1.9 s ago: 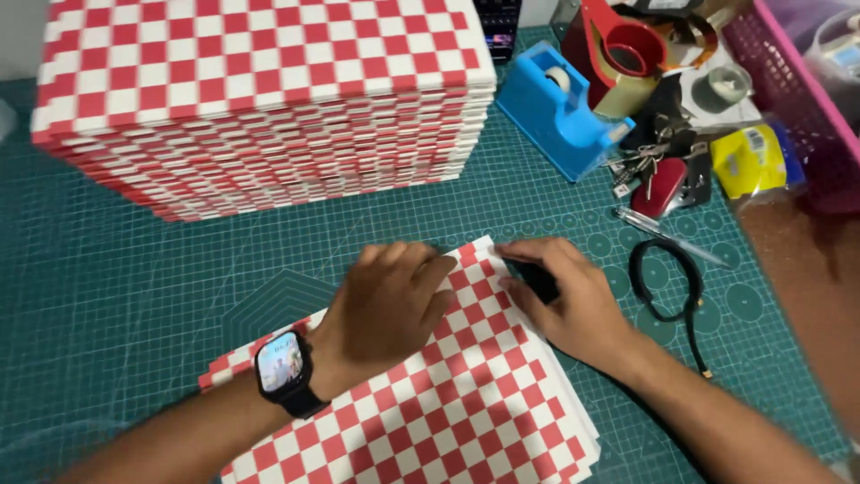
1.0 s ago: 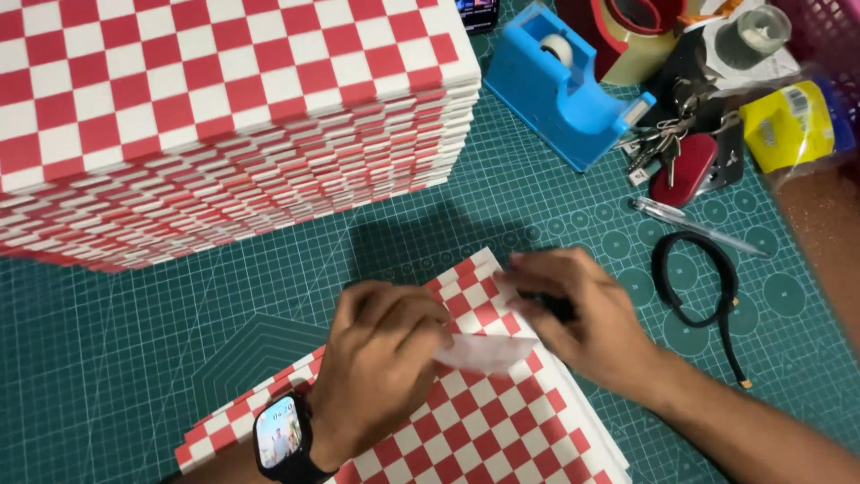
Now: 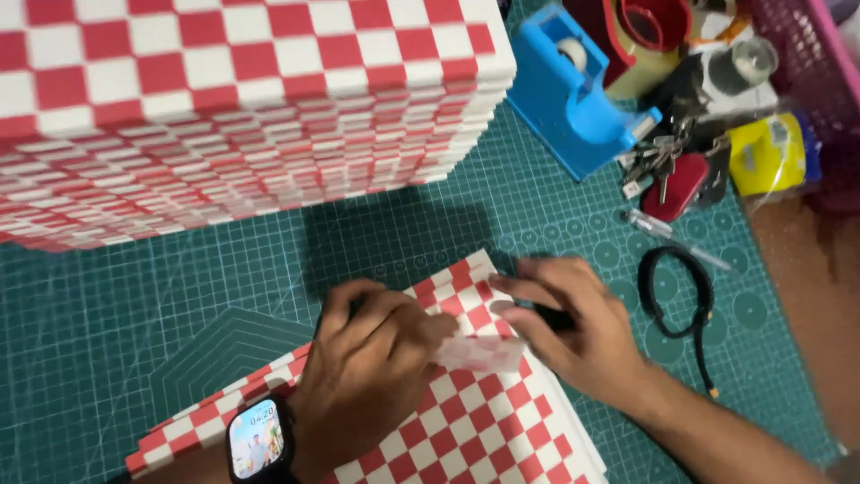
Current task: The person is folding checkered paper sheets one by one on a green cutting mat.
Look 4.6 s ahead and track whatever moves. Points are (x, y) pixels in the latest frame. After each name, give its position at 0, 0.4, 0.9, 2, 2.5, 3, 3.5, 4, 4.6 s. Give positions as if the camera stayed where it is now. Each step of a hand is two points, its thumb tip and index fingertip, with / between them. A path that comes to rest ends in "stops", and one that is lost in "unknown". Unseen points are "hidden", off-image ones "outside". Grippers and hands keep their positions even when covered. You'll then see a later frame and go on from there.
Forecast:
left hand: (423, 328)/(448, 330) (413, 340)/(446, 341) (433, 332)/(447, 342) (417, 336)/(442, 350) (416, 337)/(441, 355) (432, 342)/(443, 350) (423, 348)/(435, 353) (431, 343)/(444, 344) (417, 343)/(438, 356)
right hand: (508, 319)/(524, 269) (514, 331)/(529, 285) (517, 316)/(525, 271) (499, 320)/(506, 270) (501, 310)/(504, 271) (500, 309)/(502, 277) (496, 321)/(502, 274) (497, 315)/(498, 280) (498, 314)/(495, 280)

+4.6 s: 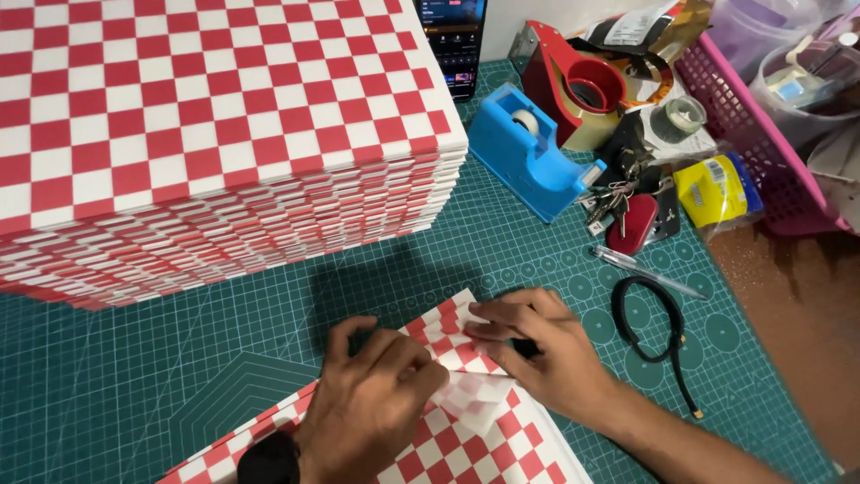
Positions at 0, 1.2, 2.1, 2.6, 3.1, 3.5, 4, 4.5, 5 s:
thin stack of red-and-white checkered paper sheets: (438, 433) (436, 435) (439, 437) (442, 432) (445, 425) (452, 419) (451, 424) stops
left hand: (409, 376)/(428, 386) (410, 376)/(434, 380) (408, 379)/(438, 373) (421, 388)/(433, 385) (410, 377)/(437, 371) (415, 375)/(439, 374) (420, 376)/(443, 375) (422, 374)/(441, 372) (416, 373)/(436, 372)
right hand: (482, 346)/(476, 315) (483, 349)/(481, 318) (485, 346)/(485, 310) (479, 360)/(479, 313) (482, 348)/(478, 302) (501, 347)/(489, 322) (500, 347)/(494, 320) (494, 348)/(489, 318) (494, 345)/(490, 311)

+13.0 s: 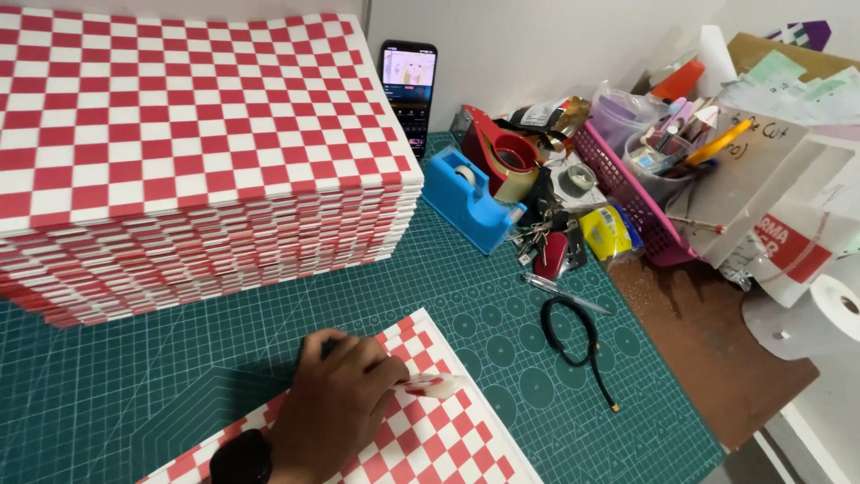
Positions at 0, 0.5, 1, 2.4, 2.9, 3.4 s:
thin stack of red-and-white checkered paper sheets: (400, 430) (400, 432) (402, 433) (413, 397) (414, 404) (417, 393)
left hand: (392, 380)/(398, 383) (390, 381)/(398, 384) (395, 382)/(400, 383) (409, 379)/(395, 394) (405, 389)/(396, 392) (431, 405)/(391, 394)

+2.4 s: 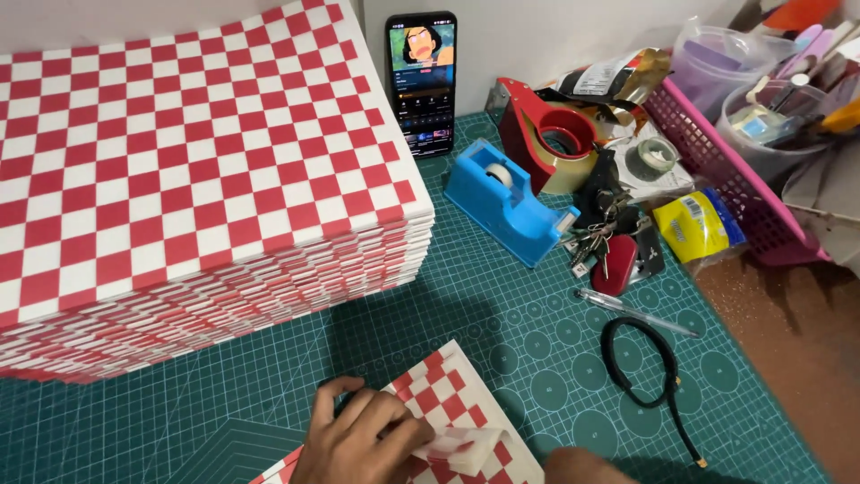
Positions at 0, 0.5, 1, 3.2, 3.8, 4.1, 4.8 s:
thin stack of red-and-white checkered paper sheets: (437, 450) (440, 453) (440, 446) (437, 463) (437, 462) (433, 474) (425, 478)
left hand: (431, 431)/(417, 444) (429, 436)/(420, 437) (454, 468)/(413, 442) (415, 440)/(421, 438) (411, 438)/(425, 435) (401, 428)/(418, 437) (397, 420)/(421, 426)

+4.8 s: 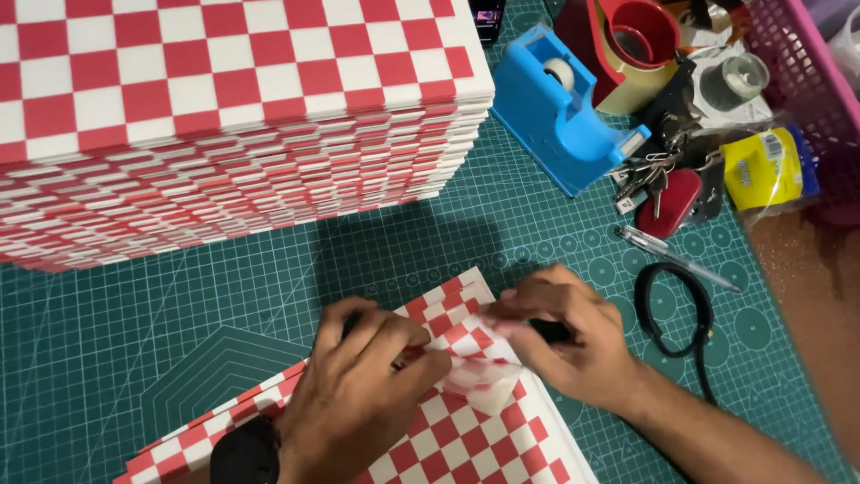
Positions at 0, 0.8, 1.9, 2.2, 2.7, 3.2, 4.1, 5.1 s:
left hand: (407, 355)/(434, 365) (398, 352)/(439, 353) (395, 355)/(431, 370) (419, 373)/(434, 364) (411, 371)/(436, 365) (421, 367)/(437, 365) (423, 359)/(433, 365) (393, 349)/(429, 358)
right hand: (498, 324)/(511, 299) (483, 331)/(488, 288) (484, 330)/(490, 289) (489, 344)/(488, 319) (481, 328)/(486, 295) (481, 331)/(487, 297) (492, 320)/(495, 279) (496, 324)/(504, 282)

